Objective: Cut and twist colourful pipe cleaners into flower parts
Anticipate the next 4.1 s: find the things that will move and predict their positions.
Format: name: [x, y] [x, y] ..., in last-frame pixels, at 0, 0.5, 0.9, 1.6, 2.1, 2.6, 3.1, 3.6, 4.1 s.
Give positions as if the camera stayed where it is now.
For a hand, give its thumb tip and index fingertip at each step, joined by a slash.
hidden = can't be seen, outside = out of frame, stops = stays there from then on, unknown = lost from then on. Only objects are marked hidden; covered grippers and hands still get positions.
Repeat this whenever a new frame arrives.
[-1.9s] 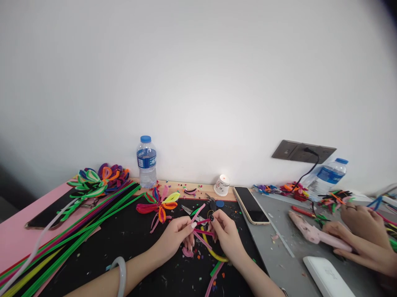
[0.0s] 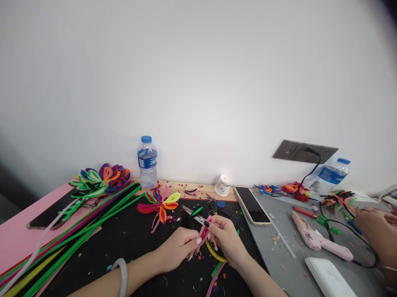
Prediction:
left hand: [203, 237]/[198, 256] [202, 237]/[195, 255] [202, 241]/[192, 256] [198, 234]/[193, 241] [197, 234]/[205, 224] [196, 230]/[204, 224] [201, 238]/[205, 243] [202, 236]/[198, 254] [198, 241]/[194, 251]
right hand: [207, 221]/[207, 229] [207, 221]/[209, 229] [206, 222]/[208, 230] [210, 218]/[214, 228] [209, 219]/[214, 229] [209, 218]/[209, 227] [201, 232]/[207, 240] [204, 233]/[204, 235] [202, 233]/[210, 249]

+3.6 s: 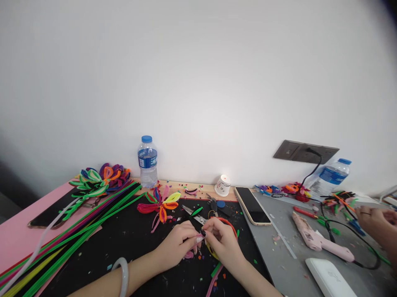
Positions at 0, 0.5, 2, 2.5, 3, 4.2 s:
pink and magenta pipe cleaner bunch: [199, 239] [200, 241] [188, 216] [183, 211] [184, 212] [187, 223]
left hand: [202, 236]/[198, 253] [198, 241]/[194, 251] [188, 214]/[190, 225] [184, 208]/[187, 218] [185, 210]/[186, 221] [191, 214]/[190, 227]
right hand: [204, 232]/[204, 235] [202, 233]/[210, 249] [218, 240]/[216, 230] [209, 231]/[218, 230] [208, 236]/[215, 233] [215, 234]/[219, 238]

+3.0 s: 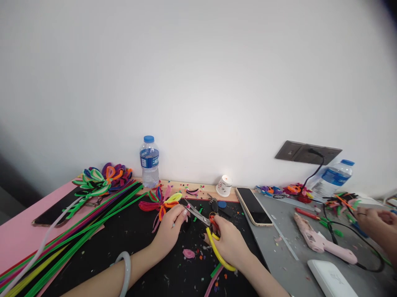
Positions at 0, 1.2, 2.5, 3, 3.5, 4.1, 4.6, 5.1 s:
pink and magenta pipe cleaner bunch: [185, 212] [189, 223] [187, 217] [189, 214] [186, 222] [185, 226] [186, 217] [189, 215]
left hand: [187, 210]/[188, 221] [193, 214]/[192, 227] [191, 219]/[192, 212] [187, 214]/[192, 215] [193, 214]/[191, 221] [191, 215]/[192, 220] [190, 218]/[193, 212] [188, 217]/[192, 220]
right hand: [209, 236]/[216, 234] [217, 234]/[220, 238] [215, 240]/[220, 243] [214, 241]/[221, 243] [216, 238]/[222, 241] [217, 238]/[222, 239] [216, 238]/[220, 242] [215, 240]/[220, 246]

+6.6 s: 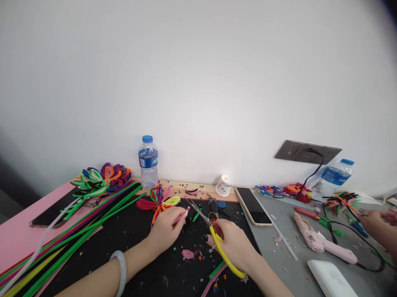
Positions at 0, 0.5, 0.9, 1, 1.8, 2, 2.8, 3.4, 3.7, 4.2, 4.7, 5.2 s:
pink and magenta pipe cleaner bunch: [184, 214] [187, 214] [183, 219] [182, 219] [184, 226] [184, 228] [180, 211] [179, 212] [179, 213] [180, 214] [184, 211] [182, 211]
scissors with yellow and orange handles: [208, 222] [205, 228] [206, 228] [206, 228] [207, 229] [206, 235] [208, 223] stops
left hand: [184, 215]/[187, 218] [187, 218]/[189, 222] [187, 217]/[189, 223] [187, 216]/[189, 225] [187, 223]/[189, 221] [182, 232]/[187, 226] [185, 209]/[186, 216] [184, 210]/[186, 214] [184, 211]/[186, 216] [185, 212]/[187, 217] stops
right hand: [210, 237]/[219, 237] [206, 244]/[217, 248] [206, 242]/[217, 246] [206, 241]/[217, 246] [211, 245]/[221, 241] [211, 251]/[220, 243] [210, 240]/[221, 238] [210, 240]/[220, 238] [209, 242]/[219, 237] [210, 239]/[220, 237] [213, 238]/[221, 236] [211, 241]/[219, 235]

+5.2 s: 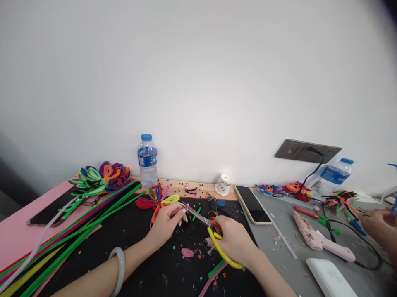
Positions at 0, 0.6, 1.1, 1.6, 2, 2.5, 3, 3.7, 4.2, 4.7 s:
pink and magenta pipe cleaner bunch: [181, 210] [181, 208] [183, 209] [183, 208] [184, 208] [182, 211] [181, 216] [177, 228] [184, 208] [182, 210]
scissors with yellow and orange handles: [208, 222] [207, 225] [205, 225] [205, 224] [207, 224] [208, 225] [208, 228] [206, 234] [209, 221] [207, 224]
left hand: [187, 209]/[187, 219] [183, 208]/[186, 213] [182, 211]/[187, 209] [183, 209]/[187, 213] [186, 206]/[186, 215] [185, 212]/[182, 215] [181, 218]/[182, 216] [173, 233]/[176, 234] [187, 209]/[188, 215] [183, 214]/[188, 210]
right hand: [210, 239]/[218, 234] [207, 240]/[217, 241] [206, 240]/[216, 247] [207, 238]/[218, 244] [208, 237]/[218, 238] [210, 238]/[221, 238] [209, 246]/[221, 238] [209, 247]/[217, 237] [212, 236]/[218, 230] [210, 239]/[219, 241]

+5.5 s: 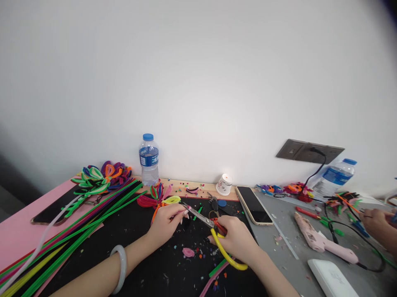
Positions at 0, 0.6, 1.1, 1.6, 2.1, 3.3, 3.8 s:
pink and magenta pipe cleaner bunch: [184, 211] [186, 211] [188, 212] [186, 213] [187, 210] [180, 233] [175, 254]
scissors with yellow and orange handles: [210, 223] [210, 223] [207, 227] [207, 224] [208, 223] [205, 238] [204, 245]
left hand: [186, 212]/[190, 218] [185, 214]/[190, 214] [186, 215]/[189, 219] [185, 213]/[189, 216] [189, 210]/[189, 219] [178, 234]/[177, 240] [176, 254]/[166, 262]
right hand: [212, 237]/[222, 236] [212, 239]/[222, 237] [208, 242]/[219, 243] [209, 239]/[221, 241] [210, 237]/[220, 236] [208, 256]/[216, 242] [205, 259]/[214, 242]

